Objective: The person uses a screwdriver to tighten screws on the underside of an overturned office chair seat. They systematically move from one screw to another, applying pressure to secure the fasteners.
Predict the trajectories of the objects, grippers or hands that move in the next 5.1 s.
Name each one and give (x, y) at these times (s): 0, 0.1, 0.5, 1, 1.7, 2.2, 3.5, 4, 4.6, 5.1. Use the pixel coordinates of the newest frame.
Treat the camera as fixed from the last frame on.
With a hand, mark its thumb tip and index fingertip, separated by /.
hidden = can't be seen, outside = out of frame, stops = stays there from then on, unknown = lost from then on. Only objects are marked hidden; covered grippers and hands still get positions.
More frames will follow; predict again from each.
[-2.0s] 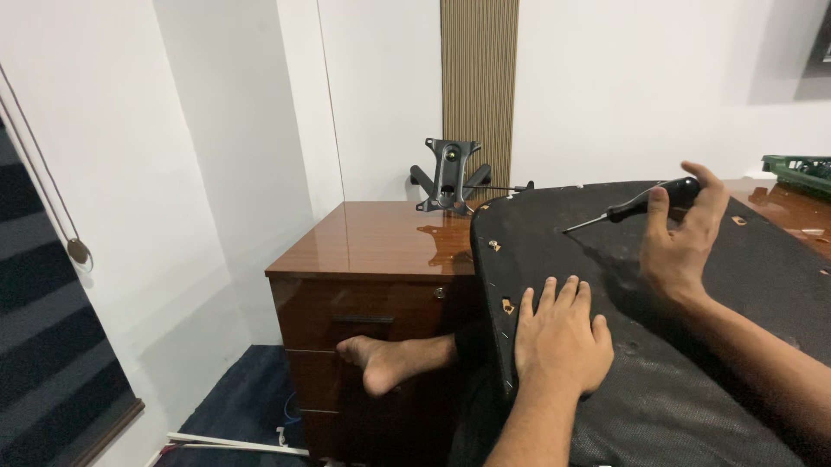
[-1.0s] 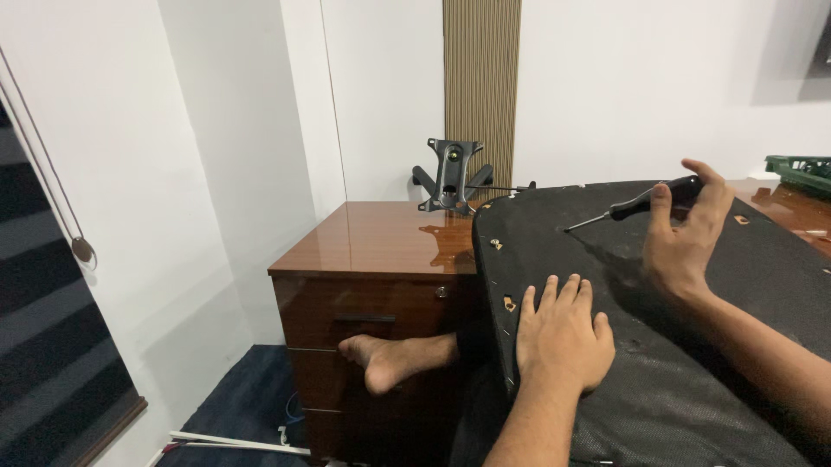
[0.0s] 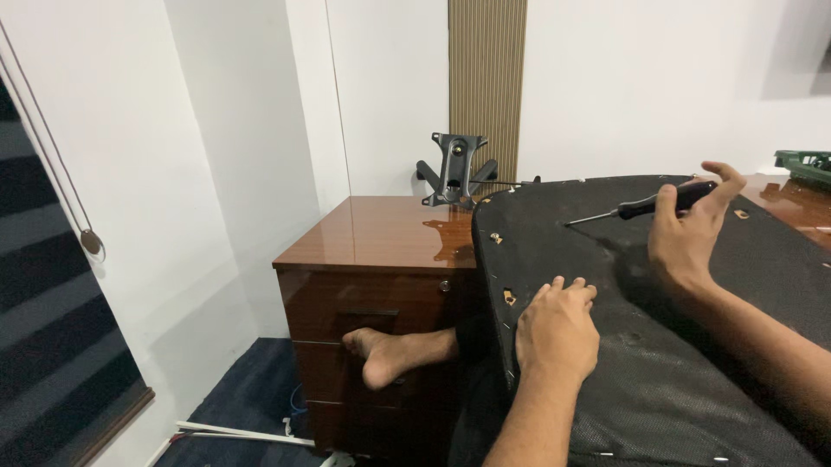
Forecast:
black-handled screwdriver: (643, 206) (644, 206) (650, 194) (640, 205) (630, 207) (586, 240) (576, 234) (574, 227) (570, 227) (569, 232)
small brass screw: hidden hidden hidden (535, 265) (508, 284) (494, 290) (511, 288) stops
left hand: (587, 299)/(589, 291) (585, 296)/(589, 292) (602, 272)/(587, 290) (537, 270)/(540, 257) (511, 288)/(508, 289) (506, 290)/(501, 278) (512, 295)/(506, 282) (522, 297)/(516, 293) (517, 298)/(511, 299) (515, 300)/(510, 294)
right hand: (670, 195)/(707, 173) (669, 199)/(717, 169) (670, 189)/(712, 172) (664, 189)/(706, 180) (652, 192)/(694, 182) (609, 219)/(631, 205) (596, 208)/(623, 203) (574, 226)/(624, 193) (575, 208)/(584, 199) (575, 212)/(581, 213)

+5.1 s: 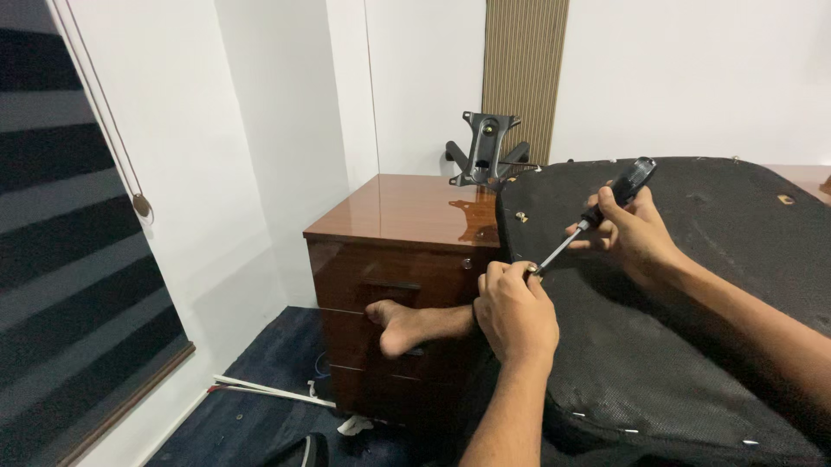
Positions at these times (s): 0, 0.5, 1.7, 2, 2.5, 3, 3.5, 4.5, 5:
right hand: (604, 193)/(611, 195) (609, 191)/(608, 181) (579, 210)/(567, 232) (570, 228)/(597, 208) (567, 224)/(582, 215) (571, 224)/(595, 184) (564, 226)/(588, 189) (583, 218)/(603, 206) (588, 218)/(608, 209)

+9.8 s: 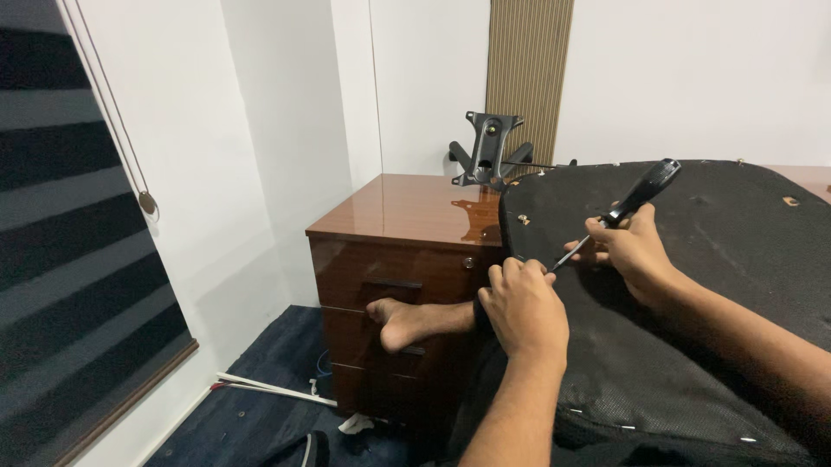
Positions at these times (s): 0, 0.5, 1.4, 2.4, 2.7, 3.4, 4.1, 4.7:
black-handled screwdriver: (614, 217) (618, 209) (593, 209) (589, 211) (590, 210) (591, 208) (588, 208) (587, 225)
right hand: (594, 217)/(615, 215) (596, 208)/(619, 208) (570, 225)/(601, 184) (564, 229)/(596, 181) (564, 229)/(592, 184) (566, 227)/(591, 190) (562, 229)/(590, 184) (585, 221)/(572, 194)

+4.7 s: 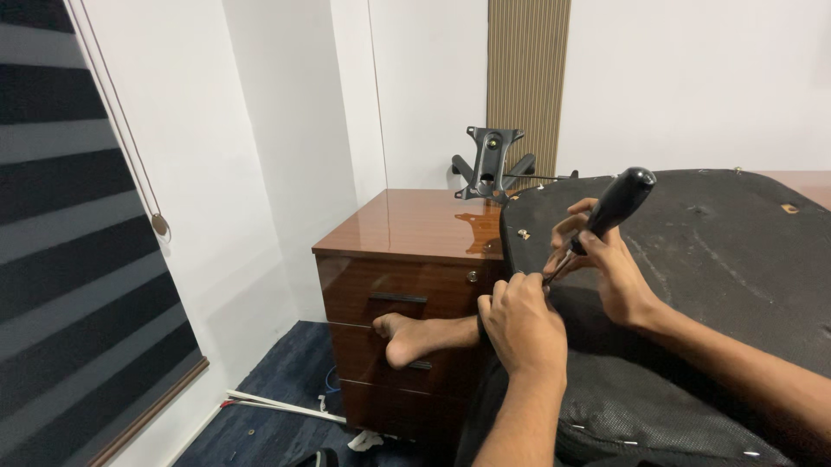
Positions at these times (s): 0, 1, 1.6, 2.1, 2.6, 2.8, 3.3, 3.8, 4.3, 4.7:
black-handled screwdriver: (586, 239) (568, 238) (553, 230) (552, 227) (550, 231) (552, 231) (549, 230) (556, 223) (553, 226) (547, 230)
left hand: (538, 297)/(540, 291) (538, 294)/(542, 291) (544, 289)/(520, 266) (531, 279)/(495, 252) (528, 285)/(510, 258) (534, 288)/(529, 273) (533, 284)/(531, 276) (531, 288)/(532, 282) (537, 290)/(525, 277) (532, 289)/(530, 283)
right hand: (583, 235)/(570, 209) (550, 249)/(542, 215) (546, 259)/(538, 249) (545, 259)/(537, 247) (542, 266)/(530, 257) (541, 265)/(531, 262) (539, 265)/(538, 265) (543, 260)/(540, 262) (539, 266)/(536, 264) (535, 272)/(536, 268)

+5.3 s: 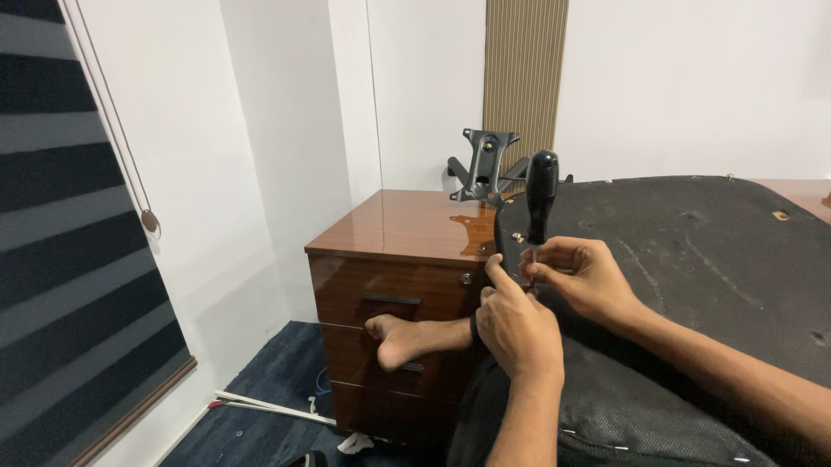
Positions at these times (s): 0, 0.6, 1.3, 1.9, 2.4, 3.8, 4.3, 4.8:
black-handled screwdriver: (536, 233) (536, 235) (532, 238) (545, 227) (551, 224) (525, 232) (530, 233) (544, 226)
left hand: (527, 293)/(498, 262) (524, 284)/(519, 281) (520, 292)/(523, 293) (530, 291)/(520, 283) (527, 289)/(525, 287) (522, 286)/(522, 283) (524, 296)/(524, 295) (531, 289)/(516, 274)

